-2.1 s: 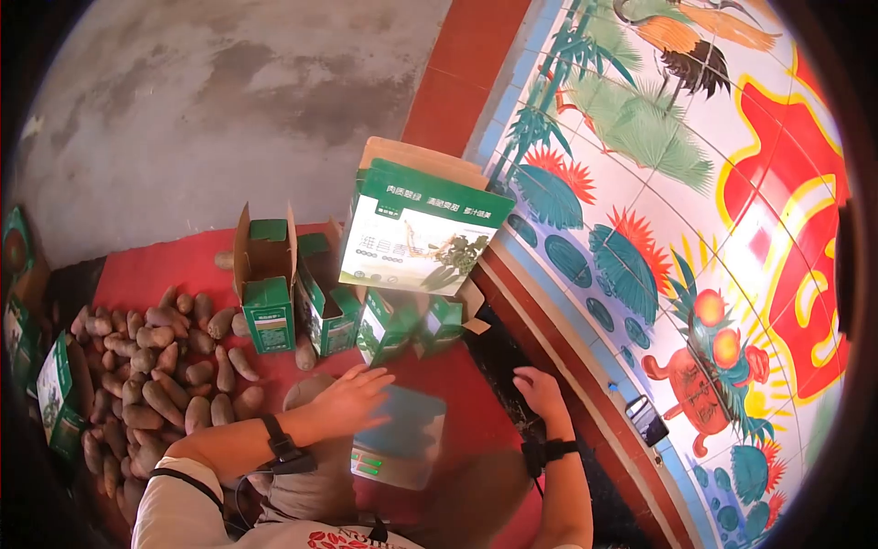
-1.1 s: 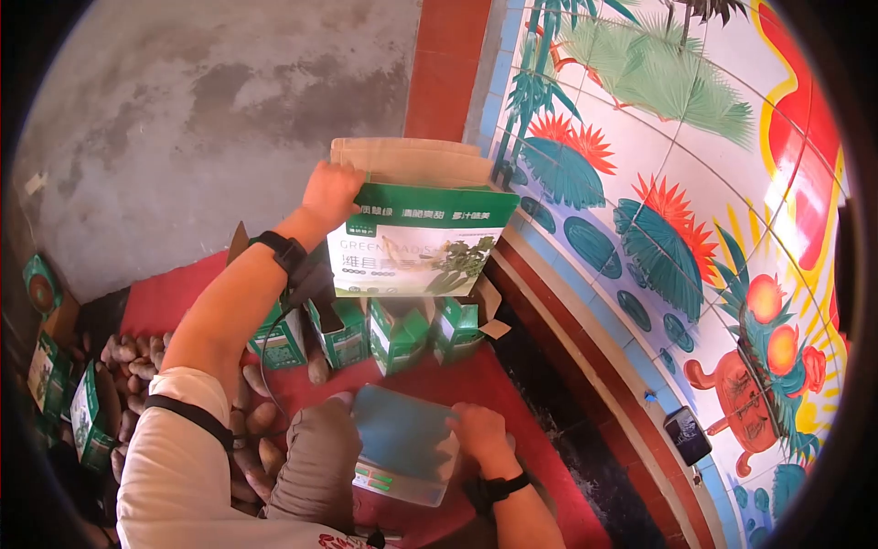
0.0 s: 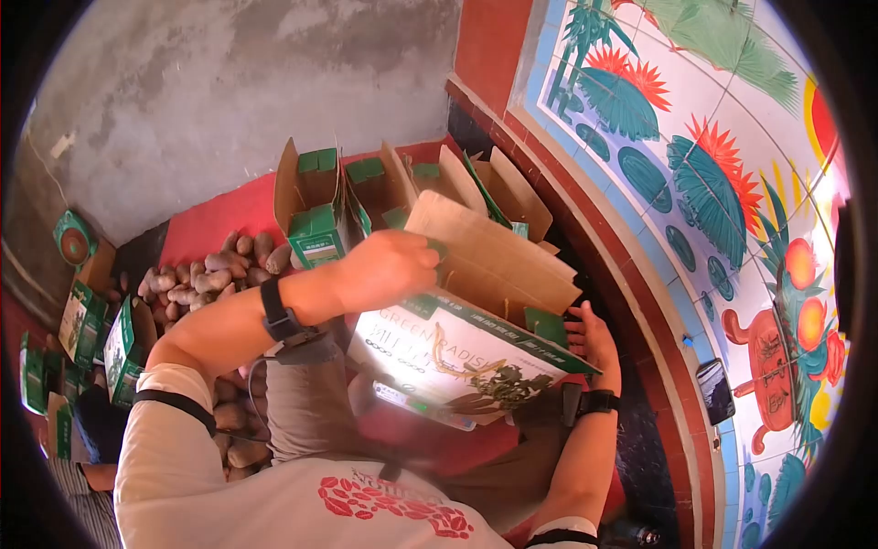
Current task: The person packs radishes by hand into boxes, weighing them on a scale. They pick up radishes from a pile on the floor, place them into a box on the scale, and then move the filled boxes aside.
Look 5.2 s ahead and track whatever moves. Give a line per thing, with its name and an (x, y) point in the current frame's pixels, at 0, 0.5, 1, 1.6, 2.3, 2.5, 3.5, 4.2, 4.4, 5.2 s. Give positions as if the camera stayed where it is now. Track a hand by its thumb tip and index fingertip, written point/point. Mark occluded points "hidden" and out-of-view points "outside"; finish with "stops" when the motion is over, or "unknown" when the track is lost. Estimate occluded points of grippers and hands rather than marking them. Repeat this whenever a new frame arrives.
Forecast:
green and white cardboard radish box: (469, 316) (471, 314) (470, 313) (489, 310) (486, 303) (476, 304) (480, 304) (482, 304) (481, 302) (473, 309)
plump brownish radish: hidden hidden hidden hidden hidden hidden hidden (318, 412) (316, 411) (355, 342)
left hand: (417, 288)/(407, 283) (413, 325)/(408, 320) (398, 335)/(397, 331) (464, 318)/(438, 314) (442, 301)/(417, 287) (431, 302)/(404, 291) (243, 386)/(238, 375) (303, 408)/(303, 397) (293, 426)/(295, 414) (280, 361)/(281, 346)
right hand: (584, 302)/(569, 310) (548, 318)/(545, 319) (476, 351)/(472, 339) (503, 338)/(514, 334) (514, 330)/(525, 323) (502, 324)/(516, 318) (467, 340)/(470, 330) (457, 341)/(468, 325) stops

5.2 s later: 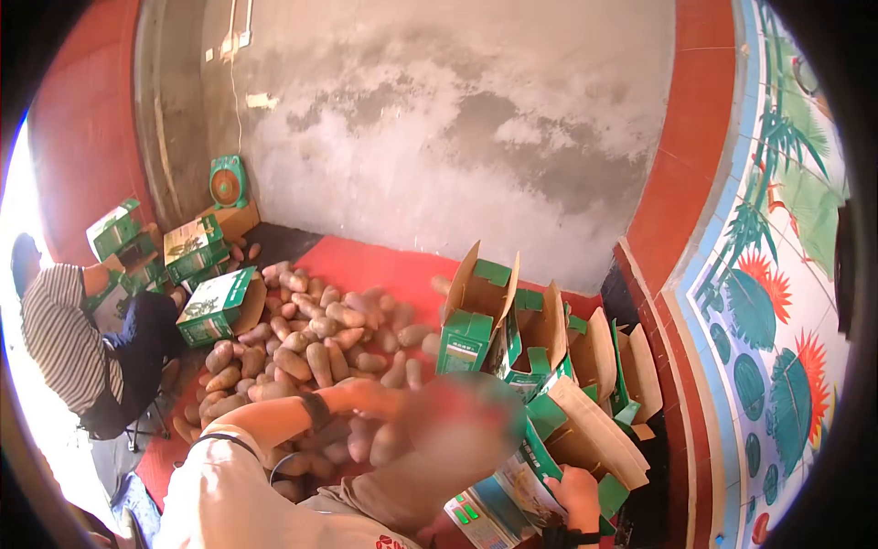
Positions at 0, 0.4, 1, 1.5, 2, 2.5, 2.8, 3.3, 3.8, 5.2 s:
green and white cardboard radish box: (565, 460) (572, 464) (579, 465) (577, 462) (565, 457) (565, 452) (563, 450) (564, 451) (568, 453) (582, 467)
plump brownish radish: (471, 443) (557, 402) hidden hidden hidden hidden hidden hidden hidden hidden
brownish oblong radish: hidden hidden hidden hidden hidden hidden (313, 465) (311, 464) (343, 445) (569, 436)
left hand: (392, 422)/(395, 410) (533, 408)/(534, 373) (544, 453)/(556, 437) (559, 433)/(564, 422) (362, 423)/(363, 419) (315, 478)/(316, 468) (308, 472)/(305, 462) (297, 471)/(292, 462) (336, 454)/(331, 435) (555, 447)/(569, 413)

